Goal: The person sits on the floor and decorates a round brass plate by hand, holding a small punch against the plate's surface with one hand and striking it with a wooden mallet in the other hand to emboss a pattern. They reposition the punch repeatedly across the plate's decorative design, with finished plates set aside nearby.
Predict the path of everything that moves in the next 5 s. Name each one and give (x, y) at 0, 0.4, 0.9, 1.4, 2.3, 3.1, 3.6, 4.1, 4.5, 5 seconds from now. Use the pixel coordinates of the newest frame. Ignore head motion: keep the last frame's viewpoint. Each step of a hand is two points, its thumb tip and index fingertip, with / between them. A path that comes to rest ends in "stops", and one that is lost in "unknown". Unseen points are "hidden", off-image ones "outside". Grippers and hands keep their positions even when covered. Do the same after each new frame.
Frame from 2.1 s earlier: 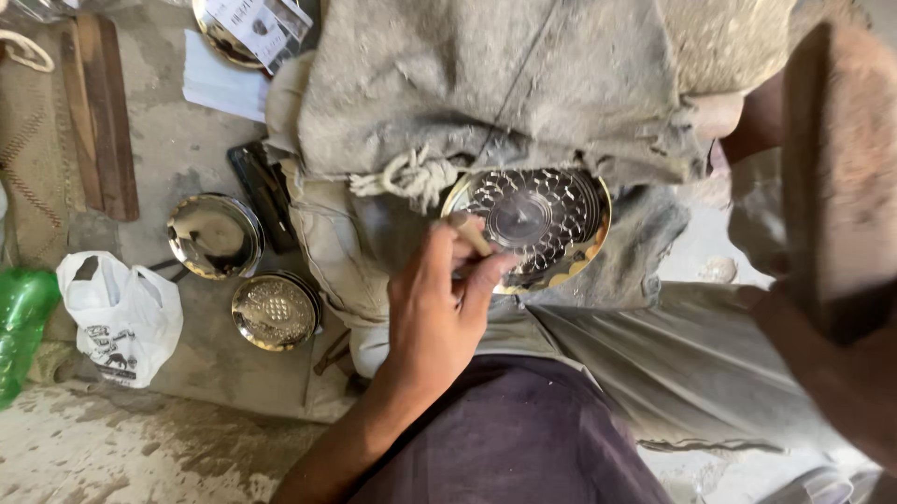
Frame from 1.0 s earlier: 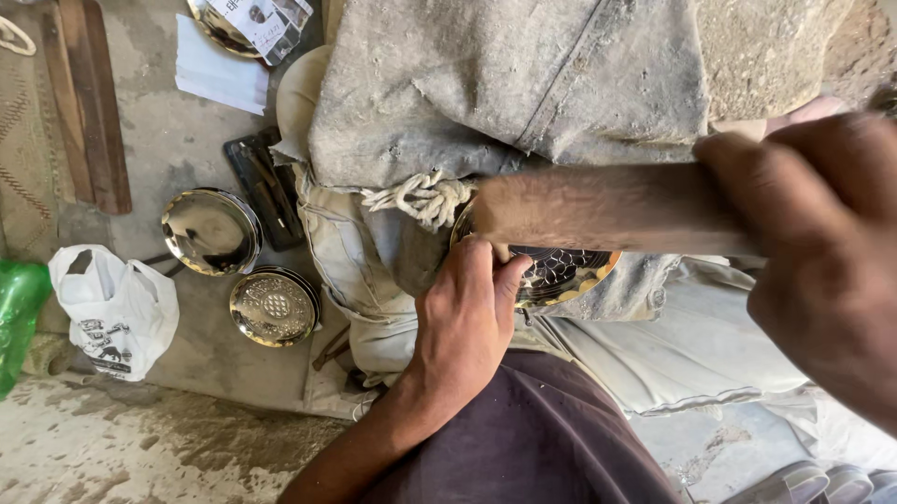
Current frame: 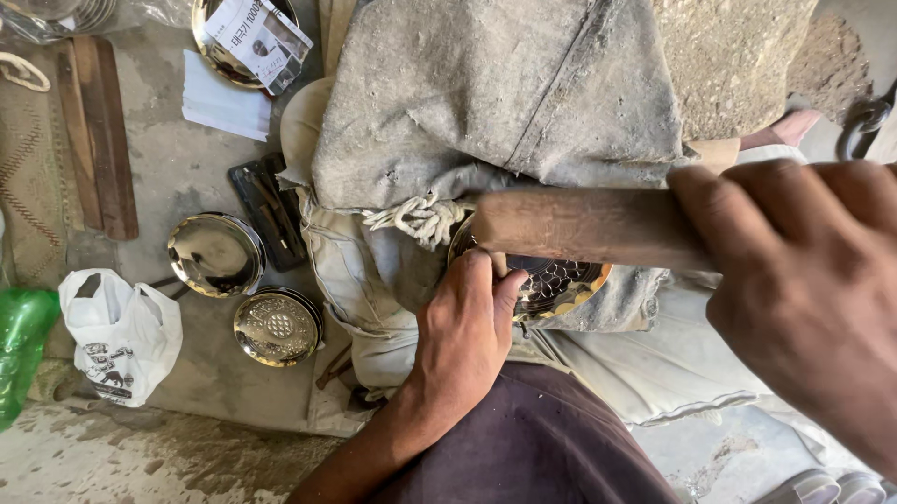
wooden mallet: (645, 230) (634, 239) (725, 247) (699, 274) (760, 293) (650, 291) (664, 299) (642, 323) (726, 318) (691, 351)
small punch: (499, 263) (501, 264) (548, 263) (565, 269) (558, 267) (545, 277) (553, 277) (551, 282) (566, 281) (559, 283)
left hand: (525, 278)/(499, 268) (524, 279)/(496, 273) (550, 284)/(551, 243) (541, 292)/(558, 264) (541, 293)/(550, 261) (532, 301)/(549, 265) (533, 304)/(549, 267) (535, 303)/(552, 270) (542, 304)/(563, 268) (537, 304)/(564, 268)
right hand: (720, 234)/(694, 187) (711, 244)/(688, 206) (743, 308)/(753, 250) (712, 324)/(721, 284) (713, 317)/(726, 283) (700, 327)/(712, 290) (694, 342)/(705, 303) (685, 365)/(693, 332) (681, 350)/(703, 325) (685, 374)/(725, 351)

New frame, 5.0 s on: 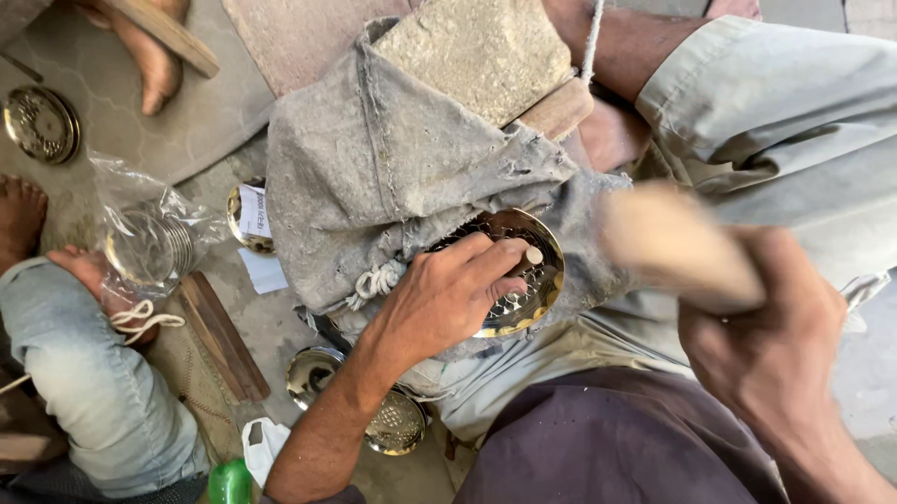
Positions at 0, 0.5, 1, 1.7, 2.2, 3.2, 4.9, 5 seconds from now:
wooden mallet: (690, 252) (631, 283) (541, 196) (579, 181) (564, 179) (540, 184) (535, 282) (551, 263)
small punch: (528, 259) (492, 266) (453, 273) (506, 255) (488, 277) (489, 271) hidden hidden
left hand: (522, 288)/(523, 245) (521, 292)/(517, 262) (492, 287)/(475, 277) (531, 268)/(505, 263) (509, 276)/(486, 278) (514, 278)/(483, 266) unknown
right hand: (699, 278)/(724, 233) (651, 319)/(651, 261) (549, 229)/(568, 177) (647, 144)/(596, 112) (645, 136)/(550, 106) (585, 142)/(523, 104) (568, 287)/(540, 243) (575, 286)/(566, 229)

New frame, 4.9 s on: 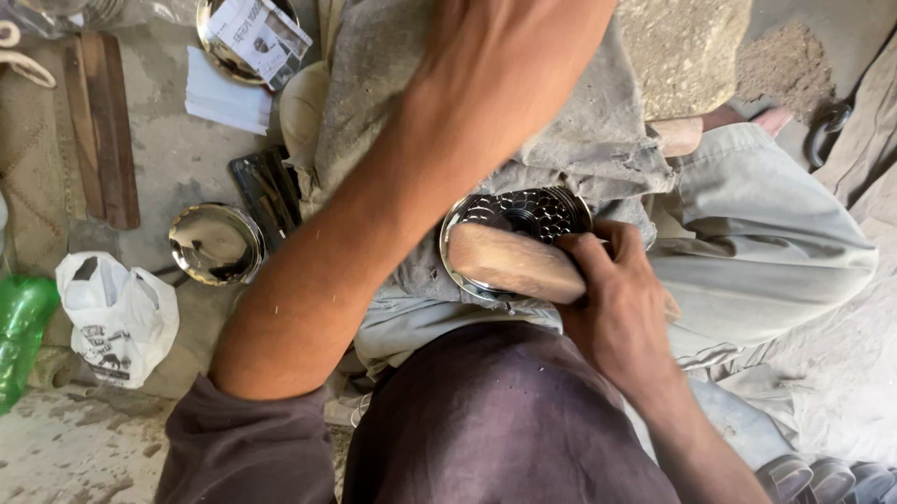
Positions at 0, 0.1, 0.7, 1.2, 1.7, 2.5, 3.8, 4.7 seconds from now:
wooden mallet: (540, 269) (565, 261) (669, 199) (625, 215) (619, 197) (625, 244) (652, 211) (707, 168)
right hand: (562, 286)/(569, 240) (572, 289)/(598, 241) (719, 239)/(722, 174) (699, 218)/(676, 173) (679, 203)/(666, 148) (684, 249)/(664, 201) (696, 264)/(687, 207) (688, 238)/(701, 190)

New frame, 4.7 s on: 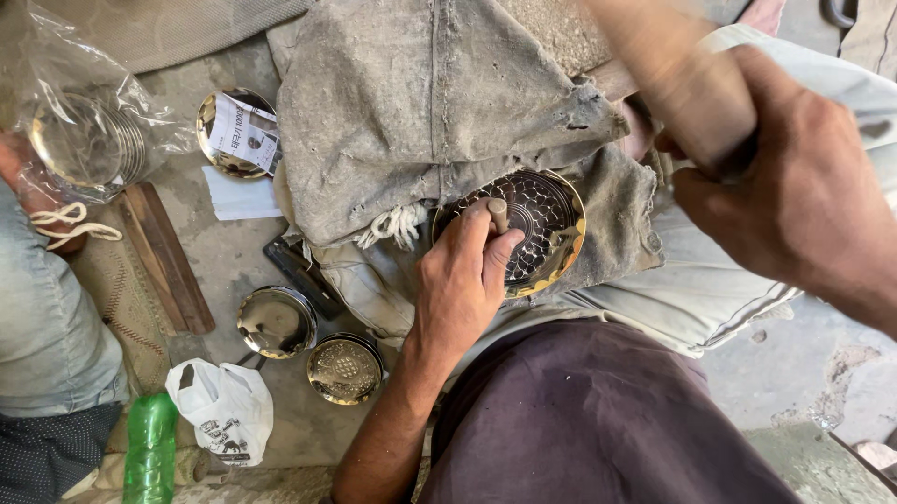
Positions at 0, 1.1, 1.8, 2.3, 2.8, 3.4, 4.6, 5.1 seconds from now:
wooden mallet: (680, 77) (673, 116) (621, 151) (628, 171) (648, 132) (649, 198) (556, 247) (557, 252)
small punch: (499, 216) (496, 217) (499, 218) (501, 223) (506, 214) (514, 223) (380, 26) outside
left hand: (517, 231)/(501, 207) (518, 238)/(500, 215) (517, 240)/(496, 217) (517, 240)/(498, 215) (519, 242)/(499, 210) (521, 238)/(507, 211) (412, 53)/(392, 19) outside
right hand: (691, 156)/(683, 102) (711, 176)/(714, 113) (683, 172)/(681, 116) (699, 174)/(698, 114) (712, 185)/(699, 124) (715, 209)/(690, 155) (569, 253)/(567, 207) (581, 264)/(567, 220)

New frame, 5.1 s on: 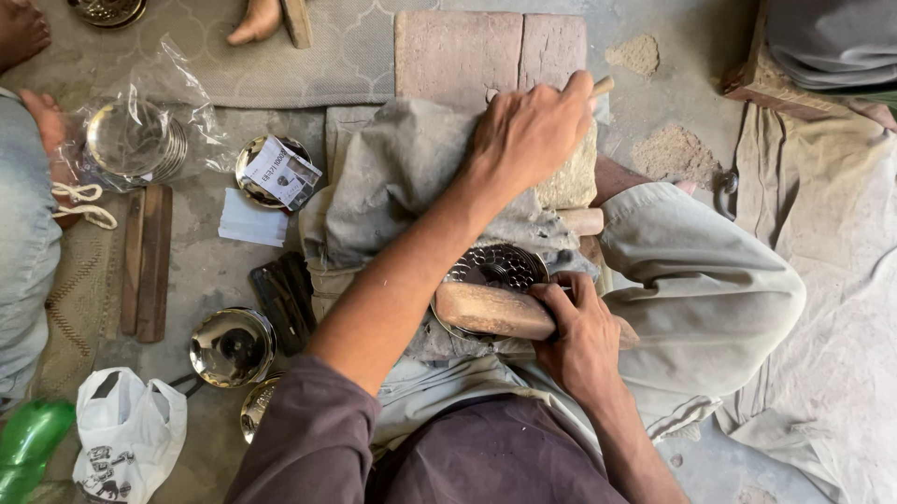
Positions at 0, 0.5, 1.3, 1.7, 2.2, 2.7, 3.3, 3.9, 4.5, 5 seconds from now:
wooden mallet: (521, 315) (586, 297) (567, 270) (573, 289) (536, 237) (677, 246) (644, 297) (618, 297) (644, 296) (689, 279)
small punch: (598, 88) (419, 131) (475, 284) (468, 288) (441, 313) (510, 270) (516, 270) (532, 292) stops
left hand: (593, 83)/(578, 84) (448, 161)/(440, 157) (486, 303)/(472, 269) (472, 300)/(459, 285) (458, 325)/(441, 322) (521, 289)/(512, 257) (524, 296)/(517, 268) (526, 319)/(525, 288) stops
right hand: (538, 330)/(533, 289) (563, 325)/(595, 297) (596, 265)/(597, 233) (594, 296)/(589, 264) (547, 268)/(569, 242) (661, 302)/(689, 259) (671, 324)/(684, 294) (665, 326)/(668, 294) (661, 329)/(665, 293) (633, 301)/(646, 271)

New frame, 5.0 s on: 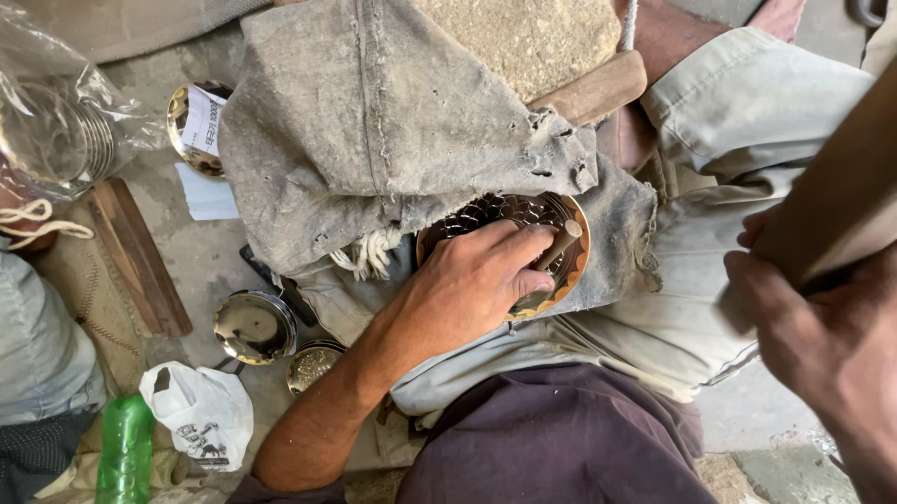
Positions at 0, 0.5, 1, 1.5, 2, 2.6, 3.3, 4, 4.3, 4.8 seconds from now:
wooden mallet: (834, 196) (816, 173) (683, 244) (700, 226) (723, 218) (730, 205) (673, 207) (680, 224) (677, 243) (744, 240)
left hand: (553, 290)/(548, 245) (548, 285)/(547, 242) (547, 286)/(542, 246) (543, 288)/(542, 248) (543, 292)/(545, 250) (540, 287)/(530, 250) (542, 287)/(537, 247) (542, 290)/(541, 252) (540, 289)/(543, 251) (542, 281)/(540, 239)
right hand: (723, 240)/(747, 190) (730, 270)/(746, 214) (737, 264)/(746, 217) (766, 283)/(756, 218) (769, 285)/(772, 220) (733, 264)/(727, 222) (721, 237)/(720, 209) (738, 251)/(726, 234) (745, 268)/(731, 236) (738, 319)/(769, 279)

